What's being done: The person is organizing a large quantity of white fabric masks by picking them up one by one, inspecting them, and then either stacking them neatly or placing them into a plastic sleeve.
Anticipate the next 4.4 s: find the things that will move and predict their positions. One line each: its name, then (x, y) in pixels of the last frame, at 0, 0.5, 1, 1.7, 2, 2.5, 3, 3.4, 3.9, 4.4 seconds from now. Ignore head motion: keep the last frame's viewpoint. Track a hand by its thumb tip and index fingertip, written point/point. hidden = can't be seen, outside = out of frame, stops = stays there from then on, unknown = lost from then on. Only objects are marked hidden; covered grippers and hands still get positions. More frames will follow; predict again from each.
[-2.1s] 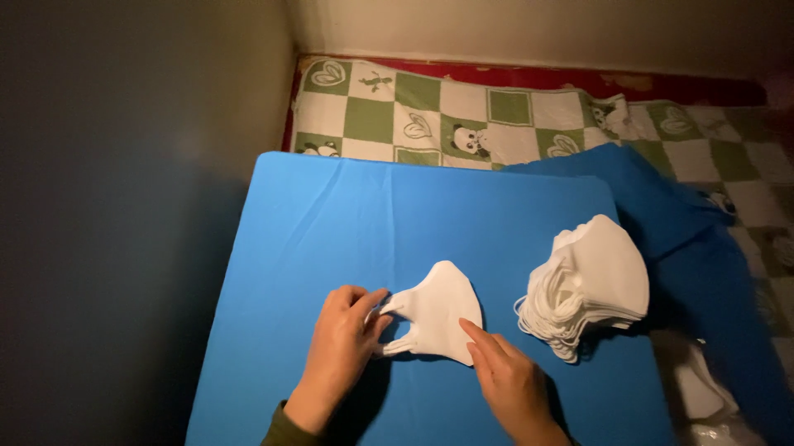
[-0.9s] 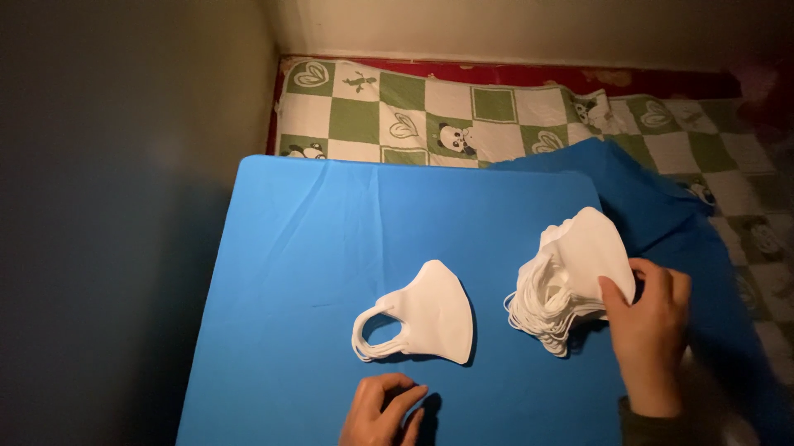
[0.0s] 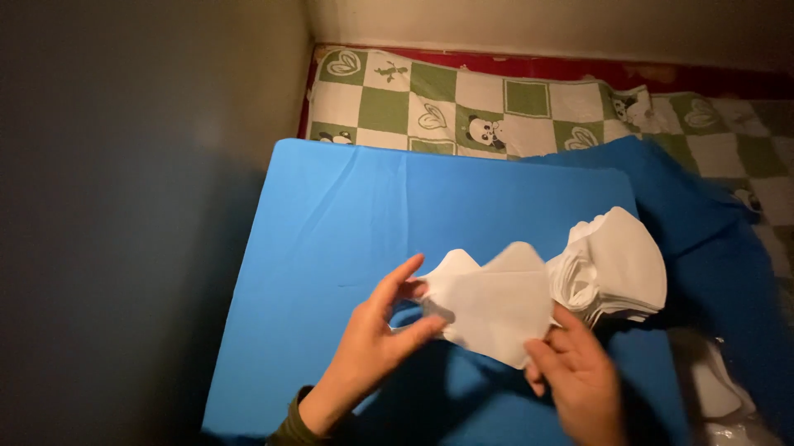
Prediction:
white fabric mask: (496, 306) (454, 305) (449, 302) (454, 305) (454, 305) (454, 305) (454, 305) (454, 305) hidden hidden
white fabric mask: (623, 258) (623, 258) (623, 258) (623, 258) (623, 262) (621, 261) (618, 268) (550, 308) (466, 313) (452, 305)
left hand: (441, 331)/(421, 262) (401, 308)/(405, 287) (392, 307)/(397, 293) (447, 413)/(449, 400) (450, 422)/(457, 417) (454, 422)/(457, 418) (456, 422)/(462, 418) (424, 375)/(432, 350) (402, 311)/(407, 291) (398, 314)/(402, 291)
right hand: (533, 354)/(546, 308) (486, 341)/(491, 299) (482, 339)/(475, 308) (638, 299)/(661, 274) (632, 296)/(665, 272) (628, 296)/(659, 274) (629, 309)/(648, 291) (561, 370)/(567, 321) (502, 341)/(487, 313) (478, 331)/(481, 300)

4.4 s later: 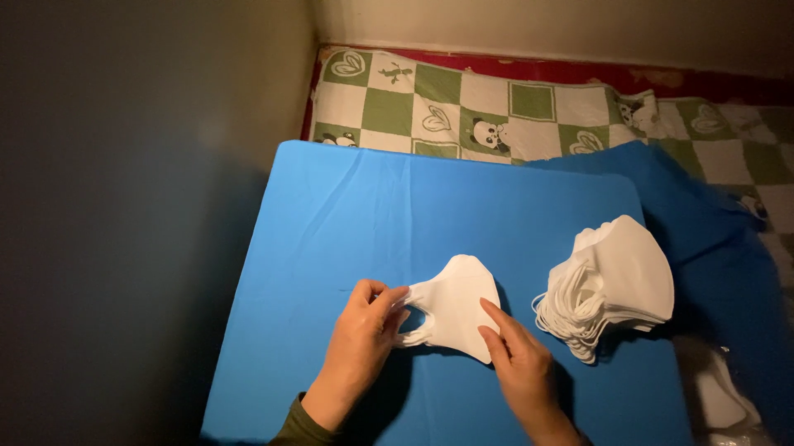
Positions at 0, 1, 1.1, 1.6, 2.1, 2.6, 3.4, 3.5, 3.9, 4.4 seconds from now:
white fabric mask: (630, 268) (630, 268) (630, 268) (629, 267) (642, 272) (496, 316) (455, 308) stops
left hand: (402, 316)/(406, 293) (429, 397)/(432, 366) (440, 415)/(448, 391) (448, 420)/(454, 410) (452, 415)/(456, 416) (442, 340)/(431, 287) (404, 316)/(412, 293) (402, 318)/(409, 291) (395, 309)/(400, 294) (401, 346)/(389, 307)
right hand: (482, 334)/(486, 302) (622, 307)/(642, 284) (638, 297)/(668, 274) (632, 294)/(669, 275) (664, 314)/(679, 304) (543, 353)/(547, 318) (488, 341)/(487, 307) (488, 343)/(488, 307) (488, 344)/(478, 312) (610, 320)/(617, 307)

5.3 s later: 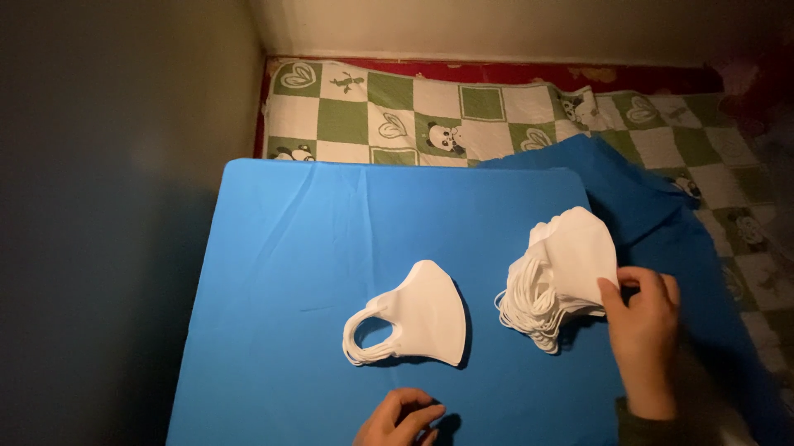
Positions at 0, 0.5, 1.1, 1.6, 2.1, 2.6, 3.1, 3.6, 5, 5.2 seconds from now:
white fabric mask: (579, 258) (543, 295) (431, 313) (425, 312) (424, 312) (426, 313) (426, 313) (426, 313) hidden hidden
white fabric mask: hidden hidden (580, 259) (580, 259) (580, 259) (580, 259) (583, 259) (583, 260) (427, 314) (428, 314)
left hand: (436, 427)/(437, 412) (415, 385)/(411, 334) (372, 309)/(377, 297) (372, 327)/(376, 298) (363, 317)/(367, 304) (383, 377)/(377, 340) (436, 427)/(447, 417) (440, 424)/(447, 416) (375, 323)/(377, 301) (368, 325)/(373, 302)
right hand: (604, 286)/(620, 277) (583, 348)/(591, 330) (472, 345)/(480, 300) (460, 345)/(457, 308) (459, 346)/(451, 313) (596, 295)/(611, 268) (597, 282)/(621, 263) (617, 286)/(629, 279) (460, 338)/(456, 305) (461, 340)/(451, 309)

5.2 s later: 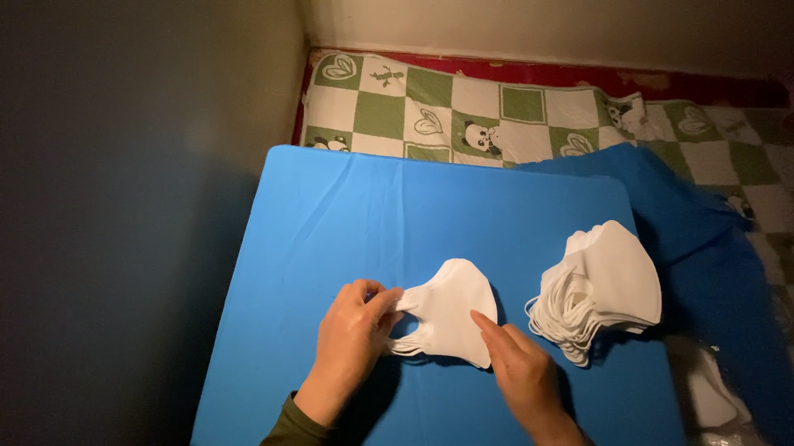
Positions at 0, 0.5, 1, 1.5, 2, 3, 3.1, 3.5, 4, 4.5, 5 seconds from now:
white fabric mask: (619, 271) (619, 271) (619, 271) (618, 269) (618, 269) (618, 269) (617, 274) (543, 328) (456, 316) (452, 312) (451, 310)
left hand: (393, 318)/(400, 296) (393, 318)/(392, 294) (423, 396)/(427, 366) (462, 434)/(471, 429) (465, 431)/(465, 427) (467, 430)/(469, 431) (466, 433)/(473, 435) (456, 380)/(430, 291) (400, 307)/(405, 296) (397, 324)/(403, 294) (394, 318)/(392, 298)
right hand: (485, 341)/(477, 310) (486, 341)/(475, 309) (623, 306)/(642, 281) (630, 293)/(653, 275) (630, 294)/(649, 277) (633, 303)/(647, 290) (632, 309)/(647, 280) (591, 374)/(609, 329) (493, 349)/(506, 304) (484, 345)/(490, 305) (484, 343)/(480, 312)

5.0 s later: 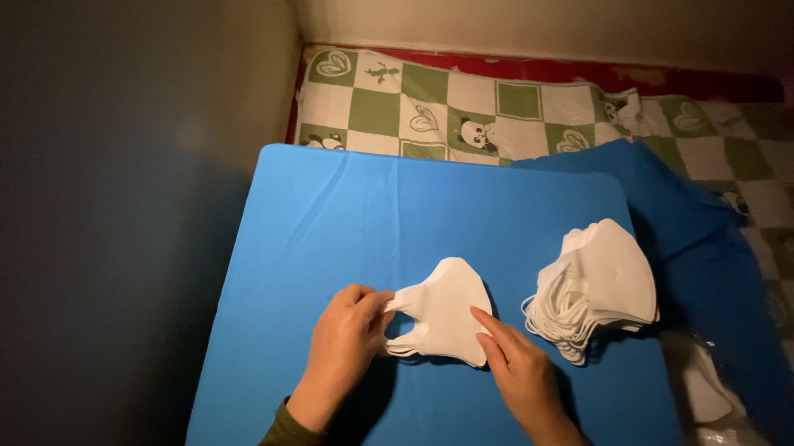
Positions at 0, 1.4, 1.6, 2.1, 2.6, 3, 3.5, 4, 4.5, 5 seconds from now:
white fabric mask: (614, 269) (611, 268) (608, 270) (615, 273) (492, 325) (457, 313) (450, 310) stops
left hand: (390, 318)/(389, 298) (471, 432)/(461, 424) (471, 432)/(463, 426) (473, 431)/(468, 436) (444, 372)/(419, 286) (391, 305)/(396, 292) (390, 321)/(394, 296) (390, 320)/(388, 297) (464, 435)/(450, 413) (471, 433)/(463, 424)
right hand: (481, 342)/(477, 311) (622, 295)/(646, 275) (621, 297)/(642, 280) (631, 307)/(648, 272) (542, 368)/(553, 322) (493, 346)/(504, 299) (480, 341)/(486, 302) (479, 340)/(476, 312) (636, 300)/(658, 278) (622, 297)/(650, 276)

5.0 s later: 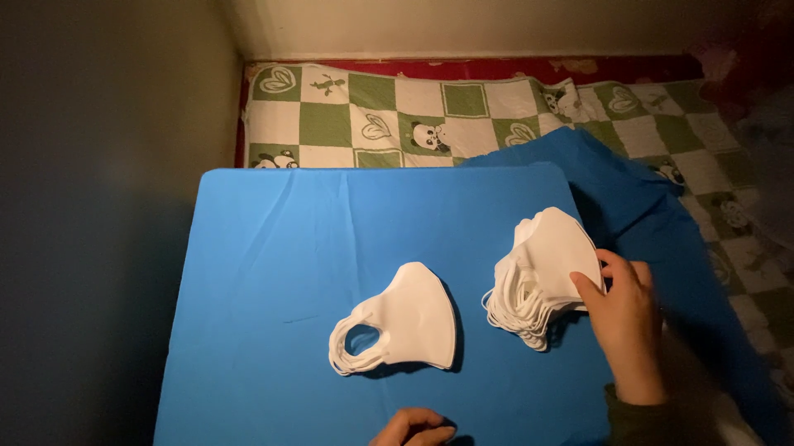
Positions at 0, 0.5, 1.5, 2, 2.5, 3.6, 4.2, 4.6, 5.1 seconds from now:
white fabric mask: (562, 254) (560, 254) (536, 297) (407, 324) (397, 318) (399, 310) stops
white fabric mask: hidden hidden hidden (558, 255) (558, 255) (558, 255) (554, 257) (560, 264) (436, 319)
left hand: (449, 432)/(441, 424) (451, 432)/(442, 429) (401, 400)/(407, 370) (349, 318)/(355, 305) (359, 332)/(357, 305) (436, 420)/(422, 403) (442, 423)/(431, 411) (433, 427)/(441, 426) (384, 346)/(391, 316)
right hand: (576, 278)/(599, 255) (574, 280)/(593, 257) (578, 336)/(591, 294) (460, 351)/(470, 294) (442, 343)/(446, 298) (576, 287)/(595, 266) (567, 289)/(585, 277) (572, 310)/(585, 265) (500, 343)/(484, 314)

